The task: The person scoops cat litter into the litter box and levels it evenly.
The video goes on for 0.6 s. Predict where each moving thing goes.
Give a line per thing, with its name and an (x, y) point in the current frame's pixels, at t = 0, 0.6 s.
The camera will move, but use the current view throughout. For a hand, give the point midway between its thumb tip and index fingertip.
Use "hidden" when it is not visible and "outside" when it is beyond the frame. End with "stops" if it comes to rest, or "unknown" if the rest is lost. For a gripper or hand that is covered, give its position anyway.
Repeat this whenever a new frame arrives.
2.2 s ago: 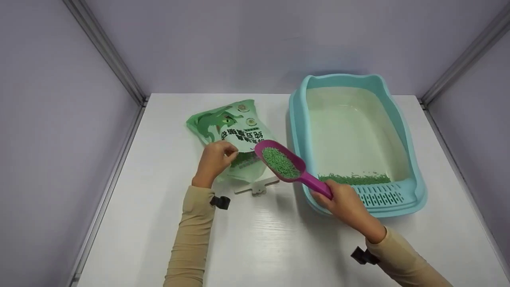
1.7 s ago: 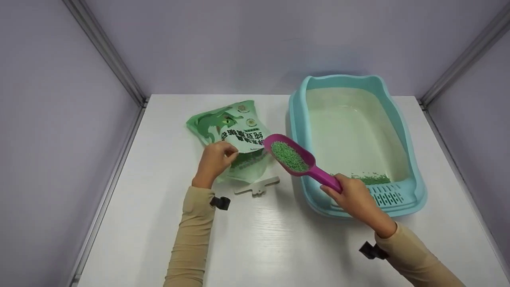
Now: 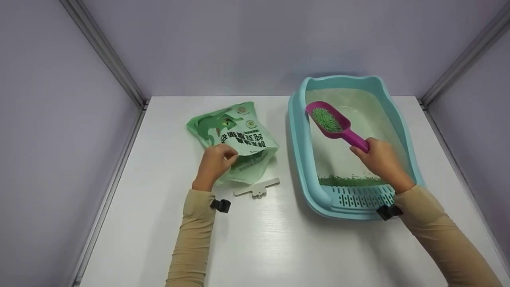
right hand: (356, 148) (354, 138)

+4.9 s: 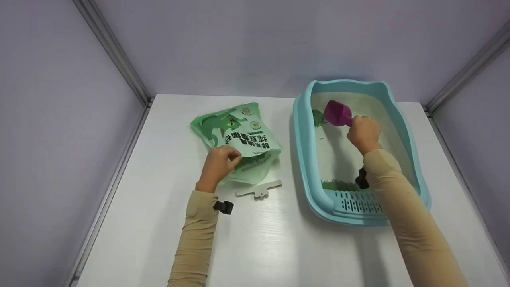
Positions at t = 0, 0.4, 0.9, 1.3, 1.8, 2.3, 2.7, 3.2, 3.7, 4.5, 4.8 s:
magenta plastic scoop: (340, 115) (341, 117) (340, 119) (339, 124) (339, 129) (343, 133) (344, 141) (342, 144) (343, 146) (335, 147) (330, 148)
right hand: (355, 127) (357, 131) (357, 133) (356, 137) (358, 142) (361, 148) (364, 158) (364, 163) (366, 166) (360, 169) (356, 170)

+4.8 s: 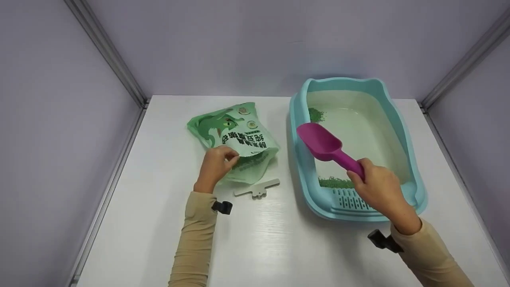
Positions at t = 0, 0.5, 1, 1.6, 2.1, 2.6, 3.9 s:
magenta plastic scoop: (327, 147) (315, 153) (304, 159) (293, 166) (284, 175) (276, 178) (267, 178)
right hand: (352, 168) (340, 173) (331, 178) (320, 184) (311, 191) (304, 194) (288, 189)

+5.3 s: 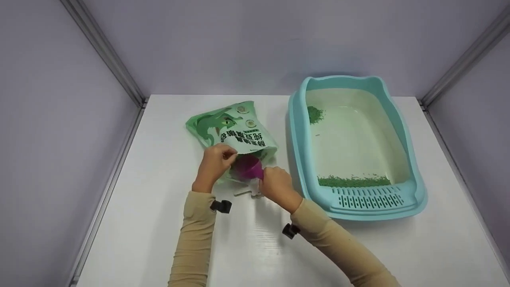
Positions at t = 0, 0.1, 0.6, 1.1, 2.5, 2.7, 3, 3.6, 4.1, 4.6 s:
magenta plastic scoop: (250, 167) (249, 167) (243, 164) (246, 166) (257, 174) (257, 173) (257, 174) (259, 178) (261, 182) (259, 186)
right hand: (266, 180) (264, 178) (257, 177) (260, 182) (272, 197) (272, 197) (273, 198) (279, 202) (284, 206) (285, 209)

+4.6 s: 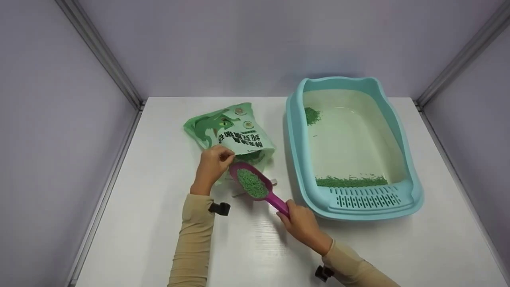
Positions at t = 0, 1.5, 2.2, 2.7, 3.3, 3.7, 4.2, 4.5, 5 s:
magenta plastic scoop: (257, 187) (267, 185) (276, 179) (288, 172) (298, 165) (305, 161) (314, 155) (319, 152) (328, 147)
right hand: (283, 210) (297, 210) (308, 205) (318, 199) (327, 194) (332, 188) (340, 184) (345, 181) (352, 174)

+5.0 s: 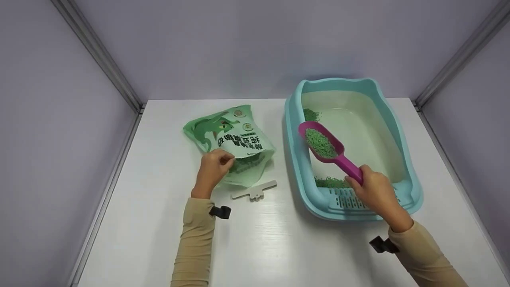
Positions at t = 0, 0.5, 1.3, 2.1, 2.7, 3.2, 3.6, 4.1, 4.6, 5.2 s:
magenta plastic scoop: (328, 148) (335, 142) (339, 134) (338, 128) (338, 120) (339, 119) (339, 119) (336, 122) (332, 121) (331, 119)
right hand: (352, 175) (357, 168) (360, 159) (358, 148) (356, 139) (355, 135) (353, 134) (351, 135) (346, 135) (344, 130)

